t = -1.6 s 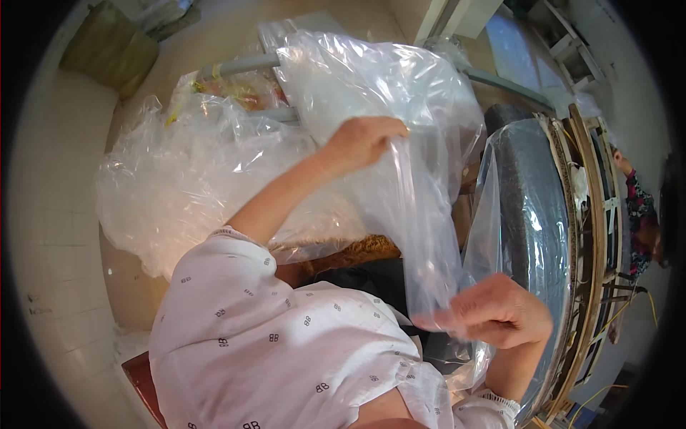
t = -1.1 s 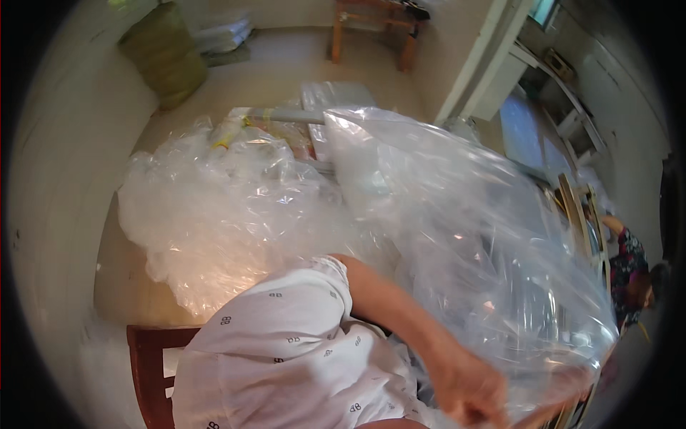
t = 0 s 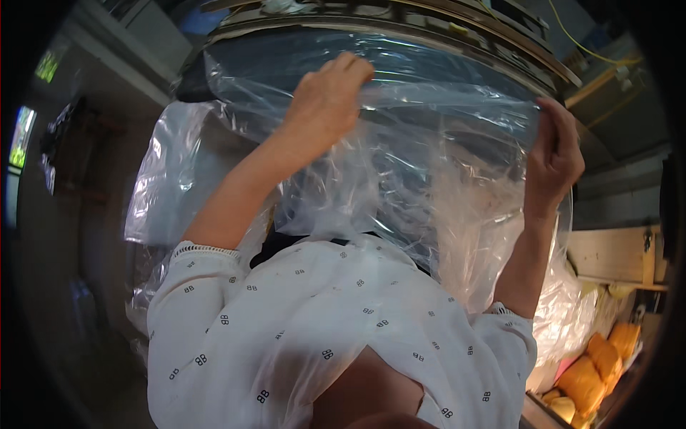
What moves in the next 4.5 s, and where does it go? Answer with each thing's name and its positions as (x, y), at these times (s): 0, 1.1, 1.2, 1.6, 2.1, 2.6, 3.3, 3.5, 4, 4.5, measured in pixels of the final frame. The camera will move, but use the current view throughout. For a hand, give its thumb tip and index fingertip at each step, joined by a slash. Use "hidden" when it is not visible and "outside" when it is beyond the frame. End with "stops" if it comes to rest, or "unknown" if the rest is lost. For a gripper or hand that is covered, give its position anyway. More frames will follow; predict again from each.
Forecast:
large clear plastic bag: (397, 161) (310, 141) (325, 159) (310, 131) (306, 112) (299, 119) (392, 176) (396, 165) (400, 151) (397, 132)
left hand: (359, 102)/(368, 75) (203, 96)/(195, 97) (231, 81)/(226, 74) (239, 59)/(239, 56) (213, 56)/(210, 59) (193, 69)/(188, 71) (187, 68)/(183, 68) (185, 67)/(182, 66) (112, 115)/(113, 116) (125, 122)/(130, 120)
right hand: (546, 114)/(544, 103) (490, 116)/(497, 123) (488, 115)/(495, 123) (487, 111)/(493, 119) (485, 127)/(489, 131) (503, 203)/(506, 203) (545, 227)/(542, 221) (590, 148)/(587, 143) (511, 91)/(514, 91) (552, 72)/(552, 71)

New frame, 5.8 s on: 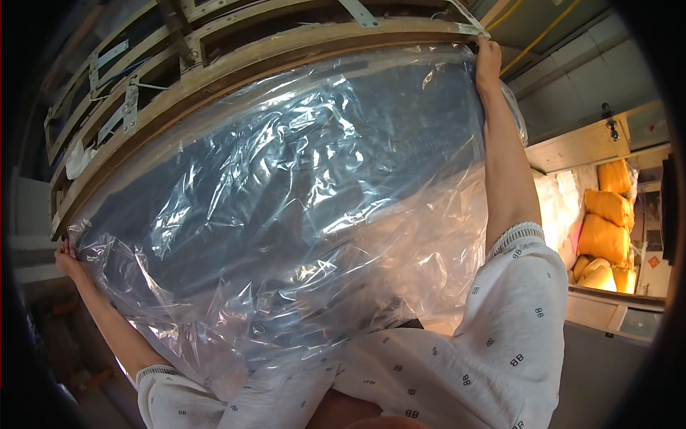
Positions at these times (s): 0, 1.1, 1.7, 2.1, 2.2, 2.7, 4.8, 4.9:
large clear plastic bag: (300, 198) (372, 345) (371, 284) (411, 298) (361, 258) (348, 227) (333, 255) (335, 251)
left hand: (58, 249)/(62, 242) (414, 214)/(401, 171) (50, 311)/(48, 301) (83, 249)/(82, 242) (78, 233)/(79, 229) (73, 290)/(75, 288) (76, 257)/(76, 256) (76, 262)/(76, 262)
right hand: (479, 37)/(479, 46) (561, 250)/(545, 236) (457, 209)/(457, 204) (531, 320)/(533, 314) (566, 280)/(565, 280) (480, 104)/(486, 84) (541, 160)/(556, 128) (531, 157)/(547, 127)

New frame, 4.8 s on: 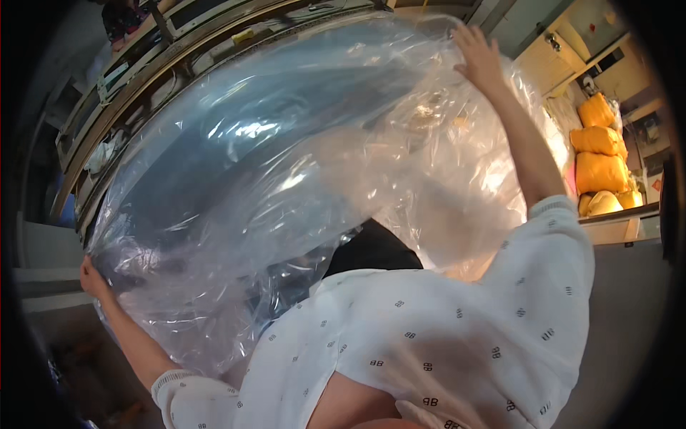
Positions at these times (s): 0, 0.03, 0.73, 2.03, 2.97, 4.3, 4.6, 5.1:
large clear plastic bag: (295, 172) (297, 170) (295, 184) (286, 193) (263, 164) (295, 175) (320, 185) (329, 197)
left hand: (86, 256)/(86, 259) (85, 261)/(86, 264) (84, 275)/(83, 279) (125, 391)/(119, 385) (75, 228)/(77, 229) (102, 152)/(98, 145) (293, 86)/(292, 93) (72, 343)/(68, 334)
right hand: (461, 63)/(456, 30) (452, 65)/(450, 33) (389, 110)/(396, 106) (314, 38)/(316, 36) (364, 8)/(370, 9) (354, 49)/(369, 58) (378, 60)/(374, 59) (383, 94)/(377, 90)

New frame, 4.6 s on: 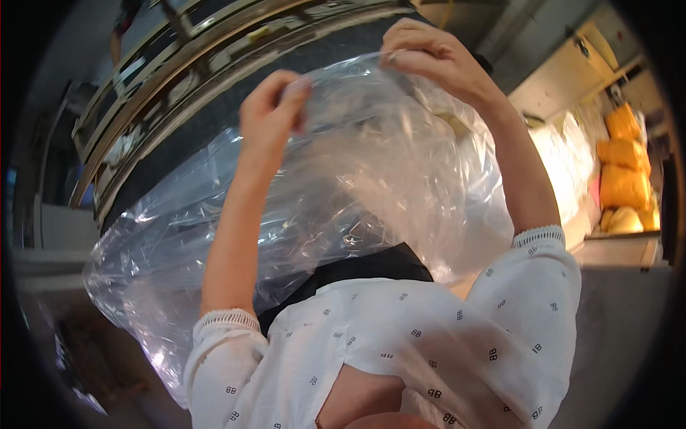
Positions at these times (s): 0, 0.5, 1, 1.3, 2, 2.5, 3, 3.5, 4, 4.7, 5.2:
large clear plastic bag: (332, 188) (345, 199) (355, 216) (362, 153) (280, 196) (258, 224) (301, 213) (322, 208) (312, 197) (288, 188) (273, 180)
left hand: (312, 86)/(312, 93) (79, 308)/(76, 299) (122, 212)/(124, 212) (110, 232)/(114, 237) (117, 205)/(117, 211) (111, 201)/(113, 204) (119, 206)/(118, 207) (114, 224)/(113, 227) (113, 227)/(113, 228) (96, 291)/(100, 285) (102, 311)/(103, 305)
right hand: (400, 64)/(396, 63) (411, 99)/(404, 94) (583, 188)/(585, 182) (540, 6)/(537, 1) (451, 26)/(460, 32) (355, 205)/(348, 189) (475, 236)/(467, 225) (453, 168)/(437, 147) (390, 123)/(386, 123) (344, 51)/(352, 50) (343, 17)/(346, 15)

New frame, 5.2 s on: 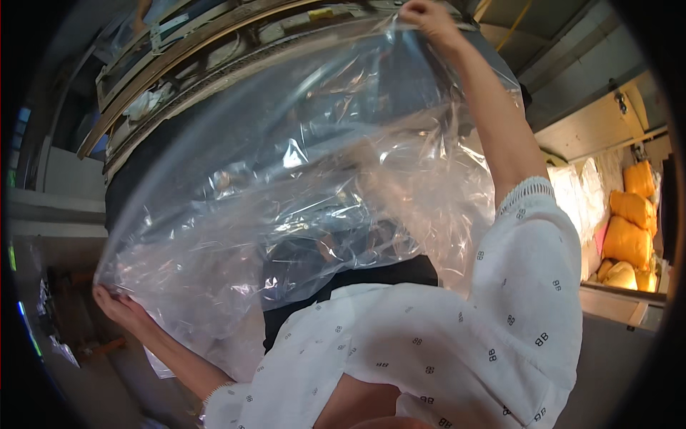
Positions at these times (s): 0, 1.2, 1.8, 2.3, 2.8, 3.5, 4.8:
large clear plastic bag: (305, 177) (305, 146) (289, 161) (338, 215) (381, 184) (387, 150) (294, 189)
left hand: (95, 290)/(96, 282) (105, 171)/(109, 168) (57, 270)/(57, 264) (111, 316)/(104, 311) (380, 86)/(384, 71) (294, 80)/(293, 71) (106, 174)/(104, 177)
right hand: (401, 15)/(403, 13) (448, 7)/(452, 14) (393, 43)/(396, 44) (374, 100)/(374, 91) (402, 117)/(397, 93) (466, 72)/(468, 61) (358, 77)/(358, 72)

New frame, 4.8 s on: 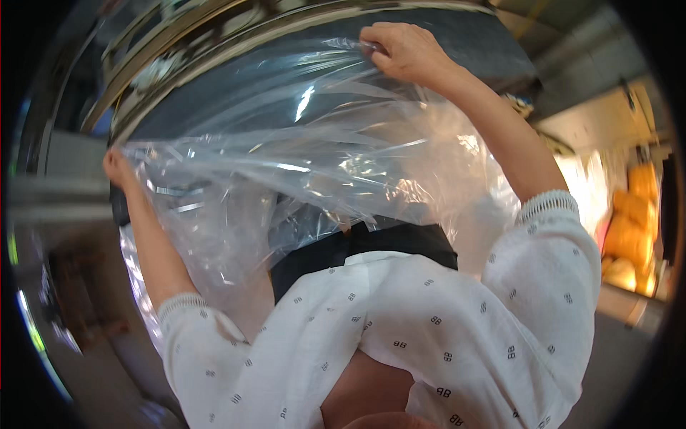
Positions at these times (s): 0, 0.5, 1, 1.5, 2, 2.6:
large clear plastic bag: (311, 156) (359, 144) (421, 153) (391, 122) (311, 148) (247, 166)
left hand: (114, 144)/(112, 147) (109, 144)/(108, 146) (114, 140)/(112, 141) (99, 202)/(98, 203) (116, 150)/(116, 151) (113, 149)/(114, 150)
right hand: (384, 46)/(384, 42) (585, 114)/(583, 103) (608, 127)/(610, 128) (496, 37)/(504, 30) (510, 22)/(516, 23) (153, 185)/(163, 189)

